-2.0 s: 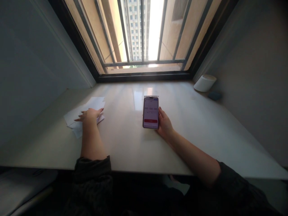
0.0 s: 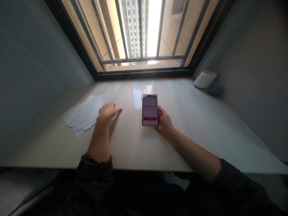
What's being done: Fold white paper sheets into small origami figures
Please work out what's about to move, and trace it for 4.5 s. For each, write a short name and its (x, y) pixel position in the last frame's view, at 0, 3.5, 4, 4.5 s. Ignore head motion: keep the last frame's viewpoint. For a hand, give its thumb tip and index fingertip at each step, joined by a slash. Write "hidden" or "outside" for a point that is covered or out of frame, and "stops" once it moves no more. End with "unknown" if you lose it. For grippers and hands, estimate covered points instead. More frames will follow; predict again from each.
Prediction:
smartphone in a white case with a grip: (150, 110) hidden (227, 118) (227, 118)
white square paper sheet: (90, 111) (90, 111) (89, 112) (138, 100)
left hand: (122, 109)/(115, 108) (117, 104)/(112, 103) (102, 111)/(96, 110) (141, 106)/(137, 97)

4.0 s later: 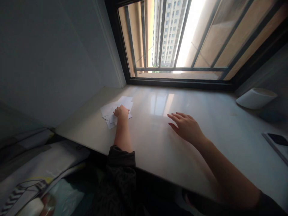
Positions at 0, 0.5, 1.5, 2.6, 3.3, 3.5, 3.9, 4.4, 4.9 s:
white square paper sheet: (119, 108) (167, 107) (178, 115) (178, 111) (177, 112) (178, 110) (182, 109) stops
left hand: (129, 110)/(123, 108) (168, 112)/(165, 103) (172, 111)/(169, 111) (176, 109)/(171, 104) (175, 110)/(171, 106) (175, 109)/(171, 105) (177, 109)/(173, 104) (177, 108)/(172, 103) (181, 114)/(176, 114)
right hand: (171, 124)/(169, 117) (184, 111)/(184, 107) (186, 125)/(179, 114) (181, 112)/(179, 107) (180, 112)/(179, 108) (182, 111)/(183, 105) (177, 111)/(177, 115) (179, 112)/(181, 113) (179, 113)/(181, 115)

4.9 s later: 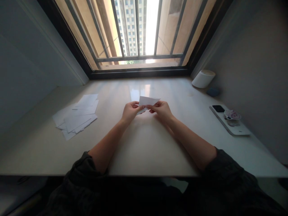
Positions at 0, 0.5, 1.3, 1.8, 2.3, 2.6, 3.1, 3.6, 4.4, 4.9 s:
white square paper sheet: (147, 103) (146, 103) (144, 100) (142, 107) (140, 107) (137, 106) (135, 104) (138, 101) (146, 103) (145, 104)
left hand: (148, 106)/(145, 106) (149, 108)/(146, 107) (147, 104)/(145, 103) (146, 102)/(144, 100) (144, 101)/(143, 103) (140, 98)/(138, 101) (133, 95)/(132, 97) (136, 97)/(140, 97) (143, 107)/(143, 102) (139, 107)/(138, 102)
right hand: (146, 105)/(149, 107) (151, 102)/(153, 99) (148, 101)/(148, 107) (146, 106)/(149, 112) (142, 110)/(149, 117) (145, 113)/(149, 118) (148, 106)/(147, 103) (148, 106)/(145, 106) (152, 100)/(155, 97) (153, 103)/(154, 95)

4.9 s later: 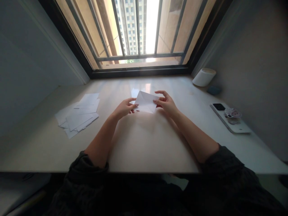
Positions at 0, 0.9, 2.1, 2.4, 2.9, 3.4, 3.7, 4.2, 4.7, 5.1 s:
left hand: (140, 105)/(139, 100) (138, 96)/(142, 102) (145, 100)/(143, 98) (141, 97)/(139, 94) (143, 98)/(141, 96) (145, 100)/(145, 103) (143, 98)/(143, 101) (144, 98)/(143, 101) stops
right hand: (154, 101)/(155, 94) (154, 97)/(154, 102) (150, 102)/(148, 99) (151, 98)/(150, 99) (146, 101)/(148, 105) (147, 104)/(149, 107) (147, 102)/(150, 107) (149, 102)/(150, 106) (149, 101)/(151, 106) (151, 99)/(151, 103)

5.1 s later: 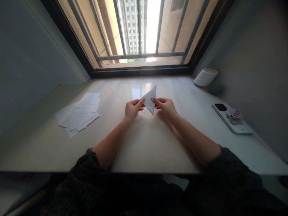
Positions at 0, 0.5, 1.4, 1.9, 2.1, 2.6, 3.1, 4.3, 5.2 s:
white square paper sheet: (149, 100) (149, 100) (137, 100) (139, 101) (144, 106) (148, 97) (149, 104) (152, 99) (152, 100)
left hand: (145, 98)/(145, 102) (147, 100)/(146, 102) (137, 94)/(136, 97) (138, 96)/(137, 98) (147, 102)/(145, 104) (152, 107)/(150, 110) (151, 114)/(149, 116) (147, 107)/(150, 100) (148, 104)/(149, 100)
right hand: (152, 98)/(152, 102) (150, 101)/(150, 106) (145, 108)/(146, 114) (152, 101)/(150, 106) (147, 106)/(147, 107) (152, 98)/(153, 102) (158, 95)/(159, 98) (156, 93)/(150, 95) (156, 94)/(151, 97)

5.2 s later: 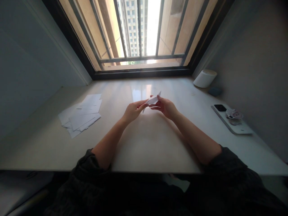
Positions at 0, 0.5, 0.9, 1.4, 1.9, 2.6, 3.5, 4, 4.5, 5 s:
white square paper sheet: (152, 101) (147, 102) (145, 100) (145, 99) (150, 98) (147, 107) stops
left hand: (148, 105)/(149, 101) (142, 101)/(143, 105) (141, 102)/(141, 103) (140, 103)/(140, 102) (142, 103)/(146, 106) (148, 105)/(147, 99) stops
right hand: (157, 95)/(151, 98) (154, 101)/(152, 102) (156, 99)/(152, 97) (154, 105)/(150, 100) (156, 97)/(156, 101) (151, 103)/(151, 97) (152, 100)/(152, 99) (152, 100)/(154, 103) (153, 99)/(154, 102) (151, 100)/(151, 104)

